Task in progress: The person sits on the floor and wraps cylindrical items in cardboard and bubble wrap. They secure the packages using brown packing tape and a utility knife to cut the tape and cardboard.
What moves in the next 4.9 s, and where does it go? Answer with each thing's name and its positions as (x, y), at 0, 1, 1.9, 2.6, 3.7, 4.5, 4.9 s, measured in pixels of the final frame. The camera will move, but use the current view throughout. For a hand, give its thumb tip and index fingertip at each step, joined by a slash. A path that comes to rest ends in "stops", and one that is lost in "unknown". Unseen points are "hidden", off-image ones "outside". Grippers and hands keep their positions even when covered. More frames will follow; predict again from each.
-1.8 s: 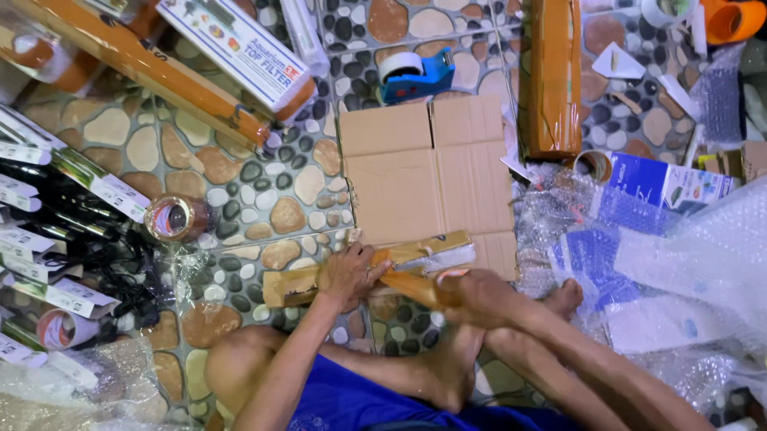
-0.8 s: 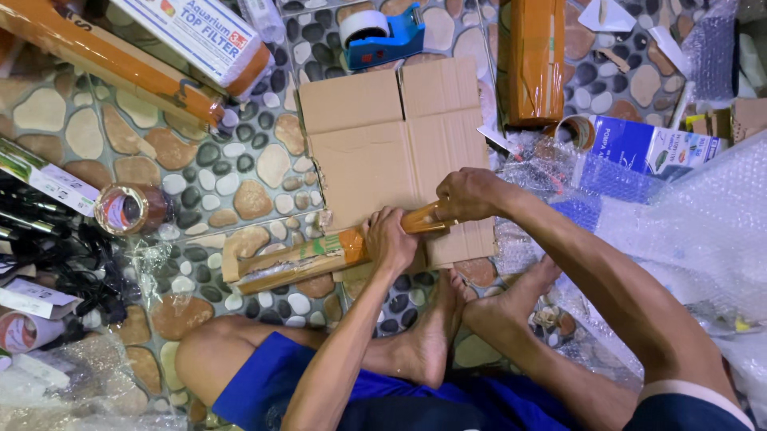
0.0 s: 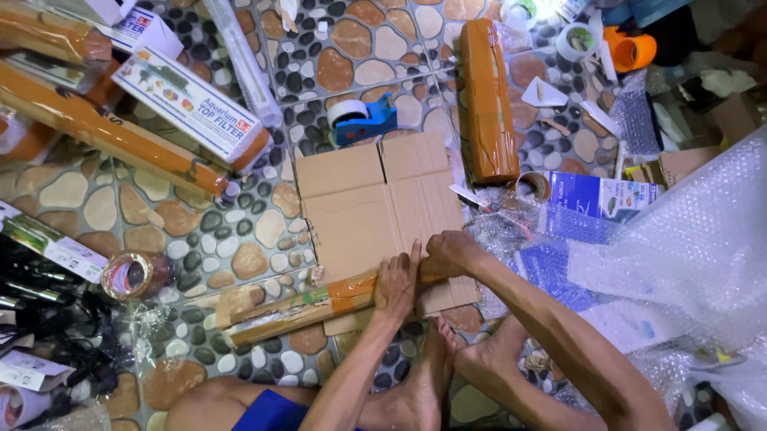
long cardboard package with brown tape: (336, 299) (197, 329) (245, 319) (203, 373) (258, 355) (304, 351) (264, 360)
brown packing tape roll: (439, 266) (329, 339) (380, 318) (295, 402) (386, 341) (437, 335) (437, 335)
black and orange utility knife: (471, 196) (471, 196) (471, 196) (471, 196) (471, 196) (471, 196) (495, 204)
left hand: (413, 281)/(418, 246) (118, 325)/(142, 275) (342, 324)/(344, 292) outside/(155, 315) (364, 359)/(369, 321) (404, 354)/(420, 323) (383, 365)/(404, 348)
right hand: (425, 273)/(437, 264) (321, 364)/(335, 339) (379, 320)/(380, 320) (285, 374)/(306, 386) (363, 359)/(386, 340) (433, 302)/(430, 294) (503, 228)/(511, 215)

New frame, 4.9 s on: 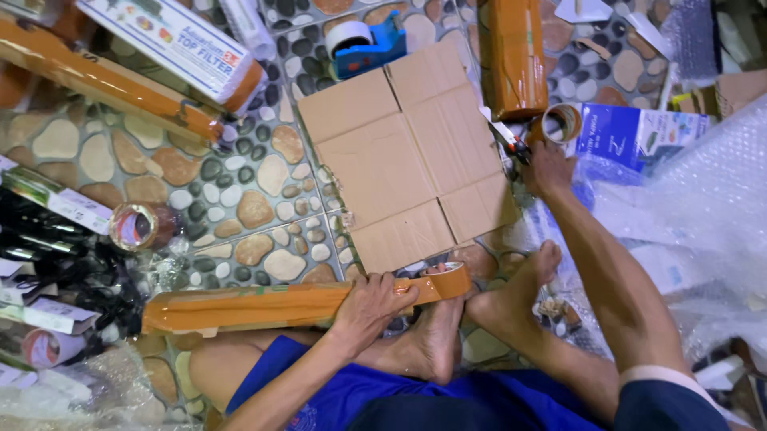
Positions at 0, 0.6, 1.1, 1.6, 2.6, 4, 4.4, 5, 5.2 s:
long cardboard package with brown tape: (270, 308) (255, 286) (187, 319) (353, 186) outside stops
black and orange utility knife: (513, 141) (526, 258) (413, 237) (422, 269) (423, 240) (483, 192) stops
large flattened cardboard sheet: (405, 158) (405, 158) (405, 158) (405, 158) (398, 161) (269, 266) (244, 291) (207, 329) (207, 329)
narrow cardboard strip: hidden hidden hidden hidden hidden (397, 165) (385, 185) (361, 242) (339, 236)
left hand: (390, 310)/(411, 294) (386, 293)/(412, 284) (285, 416)/(282, 356) (264, 199)/(210, 160) (350, 203)/(347, 208) (233, 349)/(244, 325) unknown
right hand: (520, 168)/(531, 154) (557, 280)/(540, 261) (421, 271)/(423, 245) (412, 315)/(408, 263) (451, 252)/(455, 242) (393, 209)/(420, 188) (406, 202)/(408, 197) (400, 265)/(394, 249) (377, 258)/(386, 229)

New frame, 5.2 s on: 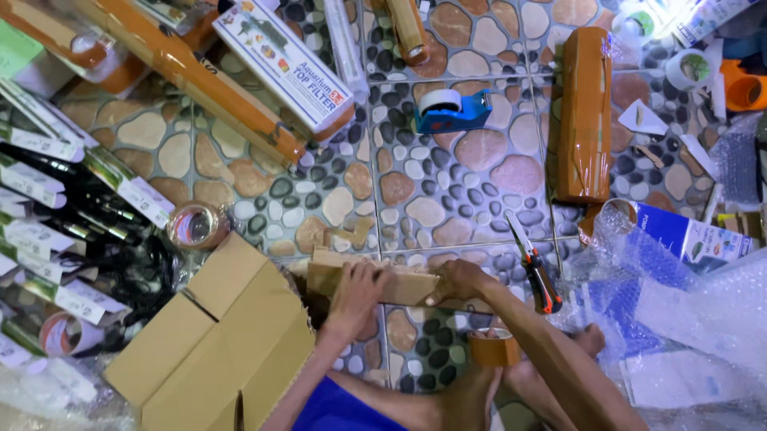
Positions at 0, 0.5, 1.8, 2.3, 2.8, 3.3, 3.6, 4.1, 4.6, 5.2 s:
brown packing tape roll: (493, 347) (493, 347) (493, 347) (493, 347) (493, 347) (493, 347) (493, 347) (493, 347) (493, 354) (482, 309)
narrow cardboard strip: (389, 283) (403, 271) (398, 277) (393, 274) (393, 281) (400, 291) (399, 288) (379, 279) (387, 286) (412, 299)
bubble-wrapped tube: (344, 50) (344, 50) (385, 93) (389, 294) (413, 280) (416, 284) (414, 281) (402, 265) (419, 276) (429, 296)
left hand: (373, 290)/(382, 279) (391, 295)/(384, 291) (413, 314)/(397, 282) (422, 312)/(412, 308) (421, 303)/(408, 258) (421, 301)/(411, 278) (422, 305)/(407, 268) (424, 297)/(410, 265) (415, 304)/(408, 268) (458, 327)/(424, 287)
right hand: (426, 313)/(433, 285) (455, 288)/(451, 275) (458, 183)/(455, 158) (482, 301)/(461, 279) (435, 304)/(428, 261) (429, 305)/(430, 284) (435, 304)/(431, 271) (455, 301)/(445, 262) (485, 352)/(481, 305) (470, 345)/(492, 327)

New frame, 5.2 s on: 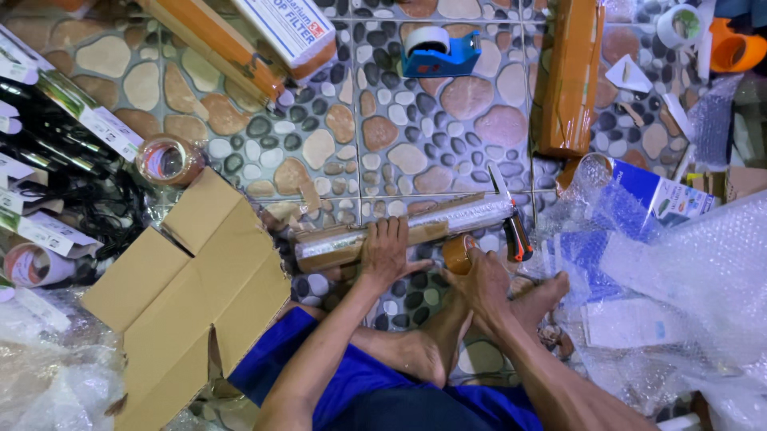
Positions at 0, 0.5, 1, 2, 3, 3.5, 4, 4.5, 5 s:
brown packing tape roll: (458, 254) (423, 264) (421, 269) (431, 273) (479, 291) (444, 295) (422, 288) (478, 263) (490, 253)
narrow cardboard strip: (389, 239) (391, 237) (390, 241) (385, 250) (431, 253) (451, 268) (371, 265) (373, 266) (377, 262)
bubble-wrapped tube: (405, 231) (405, 230) (405, 233) (402, 241) (449, 240) (479, 268) (378, 261) stops
left hand: (433, 266)/(402, 227) (404, 237)/(403, 227) (404, 234)/(404, 227) (407, 240)/(405, 232) (441, 301)/(428, 233) (460, 299)/(439, 257) (393, 257)/(381, 253) (445, 301)/(447, 247) (456, 276)/(443, 261)
right hand: (444, 284)/(466, 269) (416, 298)/(438, 260) (426, 287)/(429, 258) (404, 226)/(406, 213) (476, 314)/(476, 301) (432, 306)/(434, 304) (413, 310)/(417, 295) (468, 260)/(479, 258) (469, 244)/(480, 248)

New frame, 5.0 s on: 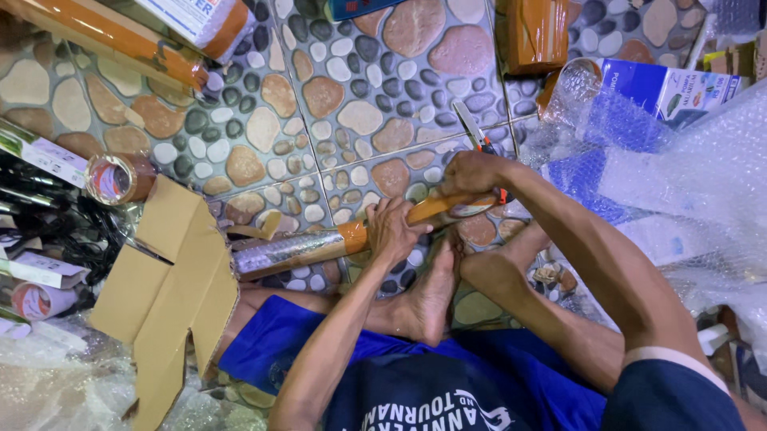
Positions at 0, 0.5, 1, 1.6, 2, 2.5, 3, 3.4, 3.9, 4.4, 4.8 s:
brown packing tape roll: (472, 202) (485, 218) (481, 225) (544, 248) (313, 397) (374, 341) (382, 387) outside outside (398, 339) (380, 344)
narrow cardboard strip: (348, 239) (352, 242) (351, 240) (351, 245) outside (220, 409) outside outside outside (238, 408) (274, 411)
left hand: (434, 237)/(418, 223) (433, 242)/(428, 222) (436, 239)/(430, 217) (462, 263)/(466, 200) outside/(76, 396) outside (361, 394)/(364, 364) outside outside outside outside
right hand: (439, 203)/(456, 203) (442, 228)/(468, 216) (436, 230)/(467, 210) (524, 242)/(515, 244) (307, 424)/(314, 393) (358, 376)/(360, 336) (379, 409)/(393, 389) outside outside (361, 358)/(394, 338) (363, 369)/(384, 353)

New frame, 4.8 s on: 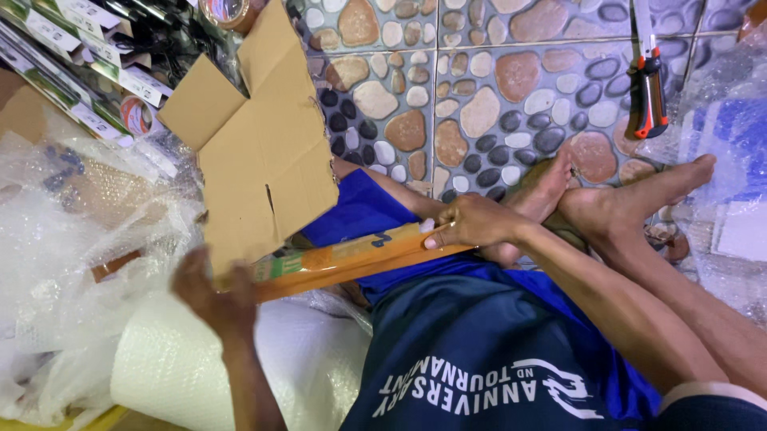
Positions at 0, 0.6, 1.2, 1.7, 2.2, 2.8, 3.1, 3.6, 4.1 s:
brown packing tape roll: (453, 233) (655, 178) (455, 227) (446, 248) (480, 281) (472, 233) (538, 201) (557, 149) (565, 159)
black and orange utility knife: (648, 74) (648, 74) (648, 74) (648, 74) (648, 74) (648, 74) (648, 74) (648, 74) (629, 62)
narrow cardboard strip: (336, 260) (408, 204) (275, 236) (299, 262) (266, 259) (340, 255) (378, 247) (389, 198) (367, 205)
left hand: (243, 281)/(216, 252) (421, 223)/(371, 94) (114, 257)/(156, 234) (417, 287)/(401, 230) (213, 297)/(196, 228) (211, 247)/(205, 251) (493, 248)/(518, 175) (504, 194)/(542, 133) (496, 207)/(530, 174)
right hand: (429, 251)/(453, 244) (654, 165)/(654, 186) (421, 244)/(454, 232) (426, 266)/(455, 262) (474, 314)/(471, 287) (446, 251)/(455, 235) (506, 211)/(529, 204) (539, 138)/(542, 148) (621, 98)/(659, 62)

